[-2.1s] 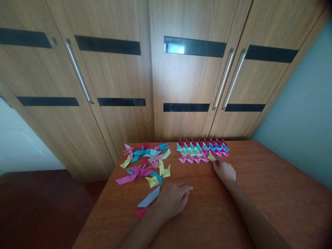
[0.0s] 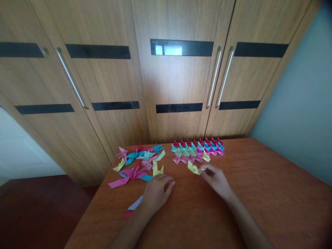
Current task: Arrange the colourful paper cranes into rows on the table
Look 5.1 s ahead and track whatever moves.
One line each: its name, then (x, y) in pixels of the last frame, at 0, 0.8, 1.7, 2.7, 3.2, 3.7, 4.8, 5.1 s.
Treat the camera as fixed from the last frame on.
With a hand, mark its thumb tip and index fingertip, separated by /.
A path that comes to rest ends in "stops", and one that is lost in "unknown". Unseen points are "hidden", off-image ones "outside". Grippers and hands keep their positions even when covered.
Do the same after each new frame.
yellow paper crane: (193, 168) (214, 157) stops
yellow paper crane: (160, 172) (160, 172) (159, 174) (180, 187) (219, 155) (222, 158) stops
left hand: (173, 182)/(174, 182) (169, 183)/(172, 185) (158, 178)/(158, 176) (172, 187)/(177, 188) (171, 186)/(176, 186) (171, 186)/(176, 188) (115, 167)/(114, 164) (116, 171)/(116, 168)
right hand: (201, 172)/(200, 171) (216, 161)/(218, 161) (195, 172)/(196, 177) (188, 183)/(186, 189) (224, 160)/(224, 162) (224, 161)/(227, 163) (196, 172)/(198, 176) (195, 174)/(197, 178)

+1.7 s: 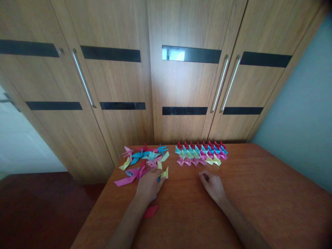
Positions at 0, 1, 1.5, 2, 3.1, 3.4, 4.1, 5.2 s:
yellow paper crane: (164, 174) (186, 188) (224, 158) (226, 161) stops
yellow paper crane: (126, 165) (126, 165) (126, 165) (126, 165) (127, 164) (126, 164) (186, 183) (234, 161)
left hand: (164, 177)/(164, 176) (178, 187)/(183, 189) (177, 186)/(182, 186) (177, 186)/(182, 188) (122, 165)/(121, 162) (123, 169)/(122, 166) (177, 184)/(183, 183) (180, 199)/(187, 202)
right hand: (200, 173)/(200, 179) (195, 184)/(191, 190) (229, 164)/(229, 165) (228, 165)/(230, 167) (200, 174)/(202, 178) (200, 176)/(201, 180) (195, 189)/(193, 185) (237, 166)/(239, 168)

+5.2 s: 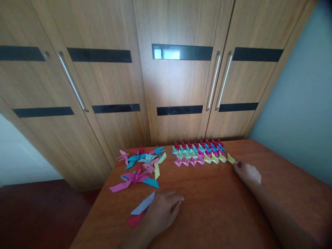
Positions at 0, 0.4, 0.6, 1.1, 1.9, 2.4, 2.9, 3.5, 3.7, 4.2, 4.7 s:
lavender paper crane: (124, 178) (124, 178) (124, 178) (125, 179) (125, 181) (127, 165) (185, 188) (233, 153) (231, 152) stops
left hand: (177, 202)/(185, 205) (177, 202)/(183, 203) (176, 202)/(183, 203) (143, 173)/(146, 169) (129, 182)/(133, 180) (124, 169)/(125, 165) (176, 188)/(184, 184) (171, 189)/(178, 183) stops
right hand: (235, 164)/(237, 165) (231, 161)/(233, 163) (232, 163)/(234, 164) (205, 173)/(205, 178) (200, 176)/(200, 179) (199, 173)/(197, 175) (195, 188)/(192, 190) (238, 155)/(240, 157) (235, 155)/(237, 156) (234, 156)/(234, 155) (246, 158)/(245, 155)

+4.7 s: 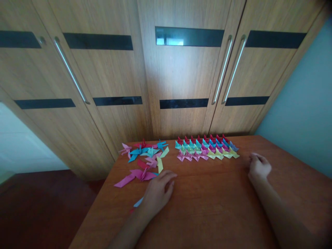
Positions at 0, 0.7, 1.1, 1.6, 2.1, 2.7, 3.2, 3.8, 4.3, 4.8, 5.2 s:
large magenta paper crane: (143, 174) (143, 174) (143, 174) (143, 174) (143, 174) (143, 174) (140, 175) (185, 186) (185, 171) (182, 176) (184, 175)
flat lavender folded paper: (139, 203) (143, 203) (146, 203) (156, 192) (148, 191) stops
flat red folded paper: (140, 219) (140, 219) (149, 223) (157, 209) (139, 203) stops
left hand: (172, 182)/(179, 176) (156, 184)/(163, 177) (140, 210)/(142, 198) (146, 194)/(149, 188) (138, 168)/(135, 165) (134, 170)/(138, 166) (134, 172)/(136, 169) (181, 177)/(183, 168) (172, 165)/(174, 166) (178, 180)/(181, 183) (178, 176)/(179, 179)
right hand: (252, 154)/(251, 152) (203, 173)/(198, 171) (202, 172)/(198, 171) (202, 172)/(198, 172) (202, 171)/(198, 171) (203, 171)/(198, 171) (203, 171)/(198, 171) (183, 171)/(183, 179) (187, 170)/(186, 170) (184, 177)/(184, 178) (191, 172)/(191, 176)

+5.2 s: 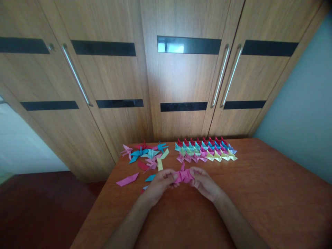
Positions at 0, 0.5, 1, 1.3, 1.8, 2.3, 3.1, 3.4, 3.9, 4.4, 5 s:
large magenta paper crane: (183, 176) (181, 171) (180, 171) (182, 172) (186, 165) (187, 165) (190, 165) stops
large light pink paper crane: (152, 163) (152, 163) (152, 163) (152, 163) (152, 163) (152, 163) (152, 163) (153, 165) (161, 160) (181, 178) (180, 177)
left hand: (177, 176)/(178, 180) (173, 170)/(171, 176) (175, 170)/(173, 177) (177, 172)/(175, 179) (175, 170)/(175, 177) (175, 170)/(176, 177) (162, 165)/(163, 166) (154, 166)/(152, 166) (156, 165)/(160, 164) (173, 180)/(182, 179) (179, 181)/(179, 184)
right hand: (190, 172)/(190, 176) (193, 166)/(196, 175) (184, 177)/(185, 180) (187, 177)/(186, 179) (191, 169)/(192, 172) (193, 168)/(194, 171) (186, 178)/(187, 182) (186, 177)/(187, 182) (185, 173)/(186, 179) (185, 175)/(184, 180) (183, 179)/(183, 181)

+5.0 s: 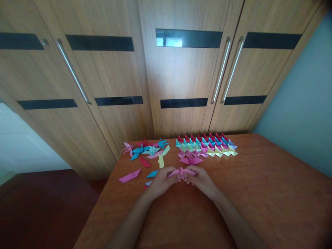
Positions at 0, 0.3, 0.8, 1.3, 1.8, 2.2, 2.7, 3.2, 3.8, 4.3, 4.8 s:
large light pink paper crane: (182, 173) (183, 172) (183, 168) (182, 165) (188, 173) (211, 164) (208, 161) stops
left hand: (180, 176)/(181, 179) (178, 172)/(180, 178) (173, 169)/(172, 174) (172, 165)/(171, 172) (182, 173)/(184, 180) (182, 175)/(183, 179) (183, 176)/(184, 180) (183, 176)/(184, 181) (182, 176)/(184, 180) (181, 175)/(182, 179) (143, 153)/(142, 152)
right hand: (184, 174)/(184, 177) (192, 169)/(192, 174) (197, 164)/(199, 170) (198, 161)/(199, 168) (194, 175)/(192, 178) (216, 167)/(218, 168) (213, 163)/(214, 166) (213, 163)/(214, 164) (210, 162)/(212, 164) (209, 162)/(212, 164) (189, 175)/(191, 181)

